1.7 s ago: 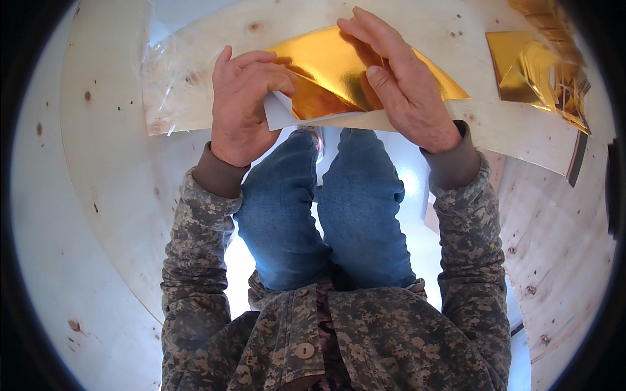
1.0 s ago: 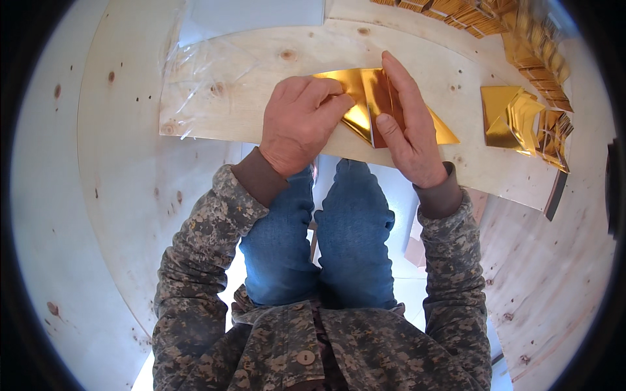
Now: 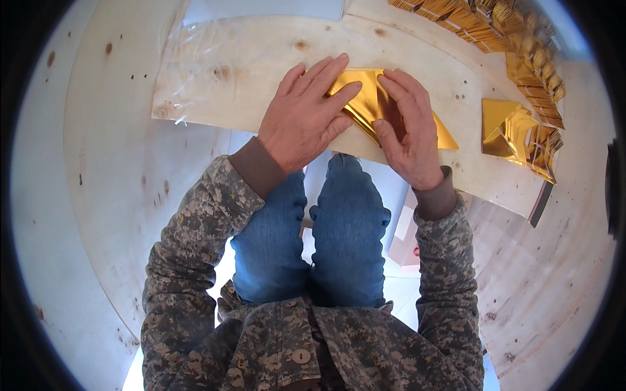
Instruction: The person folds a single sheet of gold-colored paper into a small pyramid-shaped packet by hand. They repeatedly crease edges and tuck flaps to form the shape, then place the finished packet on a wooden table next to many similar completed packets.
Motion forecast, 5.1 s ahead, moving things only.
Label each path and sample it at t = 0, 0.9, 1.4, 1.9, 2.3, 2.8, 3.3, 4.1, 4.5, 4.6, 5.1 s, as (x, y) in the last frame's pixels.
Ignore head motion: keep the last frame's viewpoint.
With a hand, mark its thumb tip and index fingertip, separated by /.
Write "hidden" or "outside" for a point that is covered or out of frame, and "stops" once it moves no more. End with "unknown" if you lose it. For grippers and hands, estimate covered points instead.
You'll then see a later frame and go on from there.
left hand: (346, 121)/(357, 82) (335, 105)/(335, 45) (348, 99)/(350, 87) (344, 153)/(363, 112) (332, 170)/(366, 122) (325, 153)/(370, 135) (329, 149)/(371, 145) (340, 164)/(374, 149) (314, 132)/(327, 98) (319, 143)/(327, 104) (321, 148)/(325, 111)
right hand: (378, 122)/(382, 82) (379, 121)/(377, 87) (394, 113)/(378, 83) (390, 114)/(372, 91) (388, 115)/(373, 88) (393, 113)/(373, 86) (385, 120)/(375, 89) (381, 129)/(371, 95) (385, 124)/(369, 97) (385, 125)/(370, 97) (389, 135)/(373, 105)

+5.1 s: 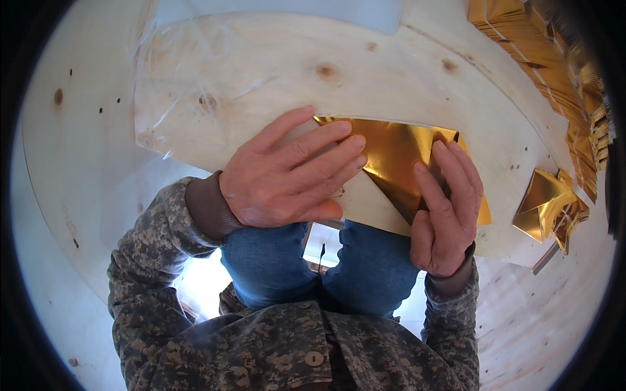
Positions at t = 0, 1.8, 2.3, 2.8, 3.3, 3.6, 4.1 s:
gold foil paper sheet: (403, 164) (416, 178) (415, 177) (413, 173) stops
left hand: (340, 211)/(351, 158) (398, 145)/(386, 131) (399, 144)/(389, 126) (363, 244)/(396, 180) (373, 246)/(402, 164) (374, 238)/(402, 158) (368, 235)/(400, 159)
right hand: (423, 201)/(414, 165) (426, 152)/(435, 142) (427, 144)/(434, 145) (422, 135)/(430, 136) stops

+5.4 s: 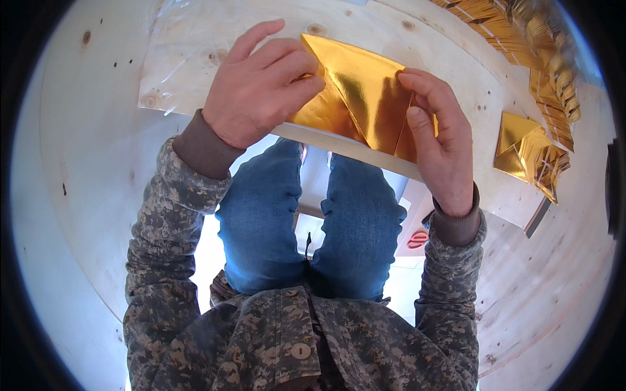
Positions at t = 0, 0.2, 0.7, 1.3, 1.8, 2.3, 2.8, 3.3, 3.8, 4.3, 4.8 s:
gold foil paper sheet: (362, 102) (348, 94) (356, 87) (365, 83) (356, 85) (357, 85) (349, 92) (343, 104) (337, 102) (338, 100) (353, 84)
left hand: (297, 85)/(316, 79) (291, 100)/(312, 86) (436, 170)/(441, 109) (395, 105)/(366, 46) (326, 83)/(328, 36) (311, 80)/(326, 38) (308, 99)/(319, 49) (291, 103)/(301, 62) (293, 116)/(302, 87) (290, 135)/(299, 93) (297, 110)/(297, 89)
right hand: (415, 104)/(404, 86) (387, 114)/(388, 80) (369, 121)/(385, 76) (379, 102)/(381, 67) (383, 106)/(382, 70) (391, 108)/(387, 74) (393, 115)/(389, 79) (390, 118)/(377, 105) (356, 143)/(358, 129) (349, 152)/(357, 125) (359, 141)/(360, 127)

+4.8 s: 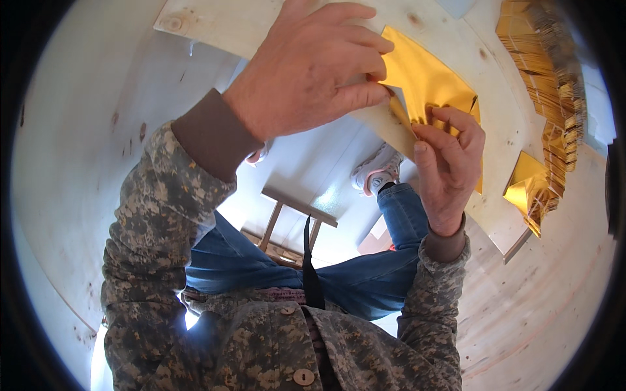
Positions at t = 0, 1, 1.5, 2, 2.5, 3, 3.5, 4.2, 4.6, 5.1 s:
gold foil paper sheet: (430, 86) (440, 102) (438, 105) (434, 107) (433, 105) (430, 104) (432, 103) (436, 106) stops
left hand: (363, 90)/(368, 69) (408, 73)/(402, 56) (420, 79)/(414, 57) (416, 110)/(427, 79) (408, 157)/(418, 107) (408, 157)/(416, 106) (408, 157)/(418, 104) (419, 155)/(424, 99) stops
right hand: (412, 143)/(418, 130) (448, 119)/(446, 106) (446, 102)/(442, 99) (446, 101)/(443, 106) (448, 102)/(447, 108) (448, 101)/(447, 109) (448, 101)/(448, 108) (449, 102)/(449, 109) (451, 100)/(449, 107) (454, 97)/(451, 104)

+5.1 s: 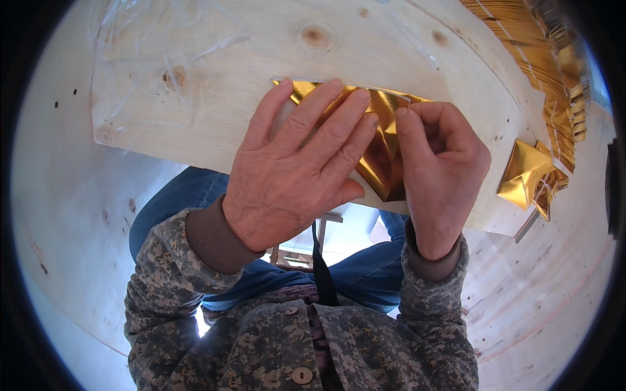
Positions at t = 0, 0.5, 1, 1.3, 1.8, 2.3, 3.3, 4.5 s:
gold foil paper sheet: (383, 133) (388, 136) (388, 135) (388, 133) (378, 131) (368, 141) (353, 133) (377, 128)
left hand: (364, 191)/(366, 119) (365, 193)/(371, 125) (367, 202)/(373, 132) (369, 201)/(375, 129) (344, 154)/(343, 82) (279, 108)/(303, 92) (284, 145)/(295, 140) (316, 128)/(311, 106)
right hand: (404, 109)/(403, 117) (403, 110)/(403, 120) (404, 111)/(406, 120) (406, 112)/(407, 121) (405, 118)/(404, 124) (415, 124)/(408, 120) (362, 141)/(386, 119) (364, 205)/(383, 158)

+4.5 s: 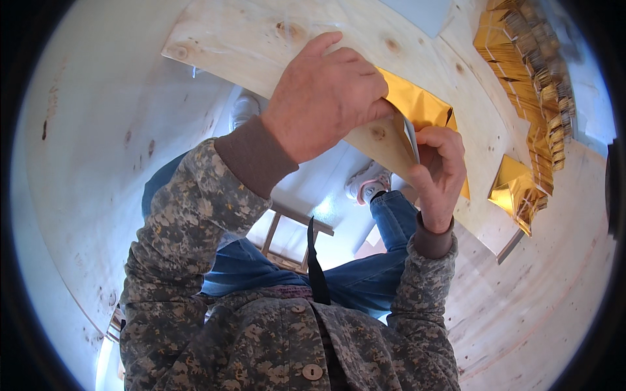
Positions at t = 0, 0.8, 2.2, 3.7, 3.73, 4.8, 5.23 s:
gold foil paper sheet: (419, 113) (420, 116) (436, 115) (545, 191) (545, 192) (548, 183) (550, 175)
left hand: (373, 108)/(375, 90) (387, 94)/(378, 83) (393, 84)/(404, 57) (586, 101)/(567, 74) (586, 97)/(569, 73) (597, 109)/(578, 81) (589, 98)/(570, 76)
right hand: (406, 164)/(415, 141) (411, 139)/(422, 147) (450, 132)/(442, 141) (589, 173)/(584, 157) (590, 173)/(584, 158) (593, 167)/(588, 160) (592, 171)/(587, 166)

